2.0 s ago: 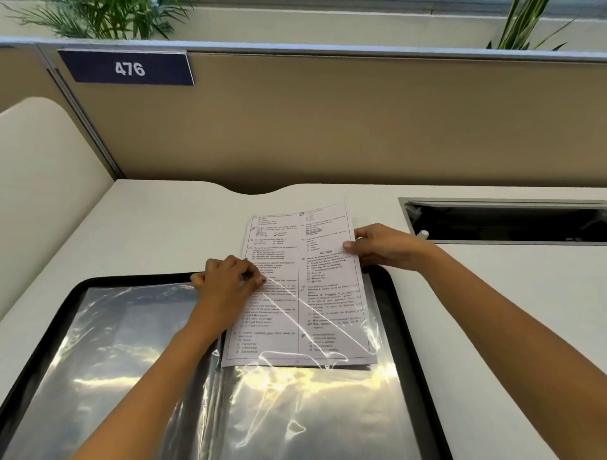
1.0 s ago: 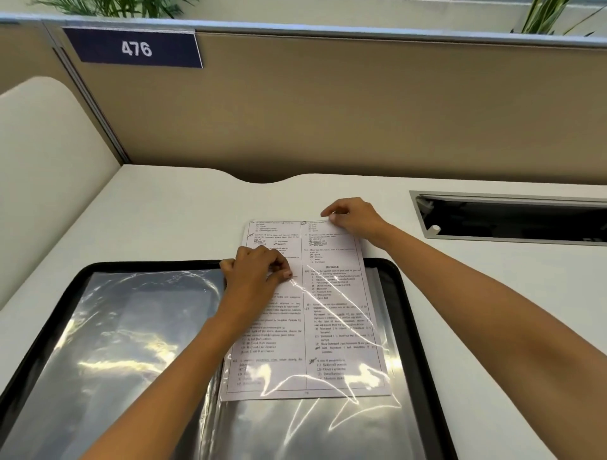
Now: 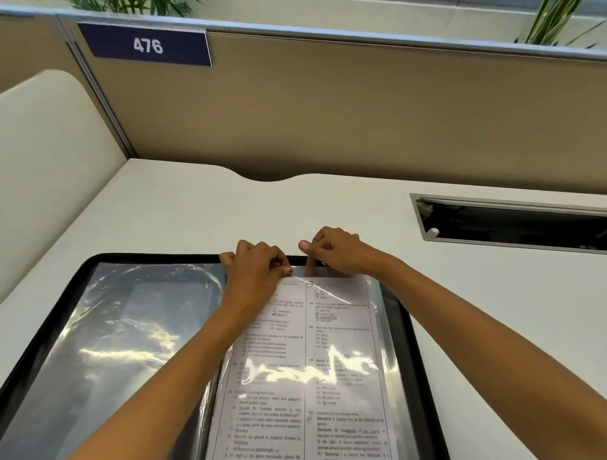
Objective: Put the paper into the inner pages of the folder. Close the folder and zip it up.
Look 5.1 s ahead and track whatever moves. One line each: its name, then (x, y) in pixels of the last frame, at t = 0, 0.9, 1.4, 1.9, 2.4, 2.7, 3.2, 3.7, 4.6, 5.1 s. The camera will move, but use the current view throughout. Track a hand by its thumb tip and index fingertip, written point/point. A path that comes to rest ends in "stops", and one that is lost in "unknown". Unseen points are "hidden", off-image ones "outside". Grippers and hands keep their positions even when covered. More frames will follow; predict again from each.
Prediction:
printed paper sheet: (306, 375) (306, 406) (315, 427) (315, 427) (315, 427) (315, 427) (315, 427) (315, 427) hidden hidden
navy zippered document folder: (218, 372) (218, 372) (218, 372) (218, 372) (218, 372) (223, 377) (226, 422) outside outside outside
left hand: (290, 263)/(287, 266) (287, 265)/(286, 267) (285, 359)/(289, 324) outside/(291, 423) outside outside outside outside outside outside
right hand: (298, 242)/(314, 266) (302, 246)/(306, 279) (320, 375)/(325, 330) outside/(354, 419) outside/(363, 426) outside/(363, 435) outside outside outside outside

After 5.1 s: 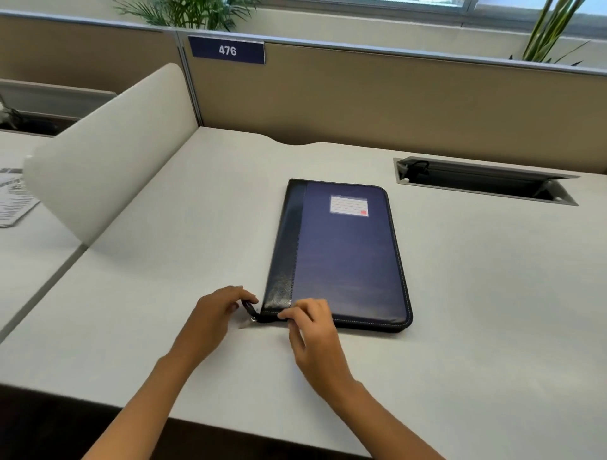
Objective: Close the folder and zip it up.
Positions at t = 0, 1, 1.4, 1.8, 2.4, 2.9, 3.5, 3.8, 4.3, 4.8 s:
left hand: (226, 310)/(255, 303) (227, 316)/(239, 316) (226, 316)/(239, 315) (225, 315)/(238, 314) (223, 314)/(238, 314) (233, 315)/(244, 312) (372, 336)/(380, 294) (369, 317)/(382, 290) (367, 313)/(384, 290) (370, 306)/(383, 284)
right hand: (293, 322)/(285, 313) (264, 313)/(263, 327) (291, 322)/(298, 336) (323, 328)/(331, 337) (386, 334)/(393, 345) (411, 340)/(408, 336) (405, 333)/(410, 330) (405, 335)/(412, 333) (414, 314)/(419, 312) (412, 320)/(410, 315)

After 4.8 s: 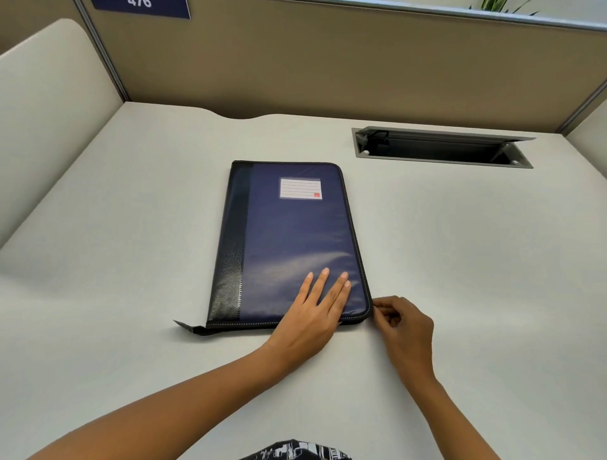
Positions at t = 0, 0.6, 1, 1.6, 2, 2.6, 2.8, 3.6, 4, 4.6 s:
navy zippered document folder: (288, 239) (287, 239) (288, 237) (288, 239) (287, 241) (287, 245) (287, 249) stops
left hand: (330, 303)/(342, 277) (328, 308)/(344, 283) (331, 312)/(346, 286) (352, 244)/(360, 247) (363, 247)/(358, 255) (366, 252)/(362, 257) (338, 186)/(343, 175) (348, 167)/(340, 167) (340, 161)/(338, 160) (276, 155)/(270, 157)
right hand: (374, 311)/(372, 306) (370, 270)/(367, 265) (357, 223)/(355, 220) (359, 226)/(355, 223) (354, 206)/(353, 204) (349, 179)/(347, 175) (349, 177)/(348, 173) (352, 173)/(354, 172) (346, 184)/(345, 184) (343, 182)/(349, 186)

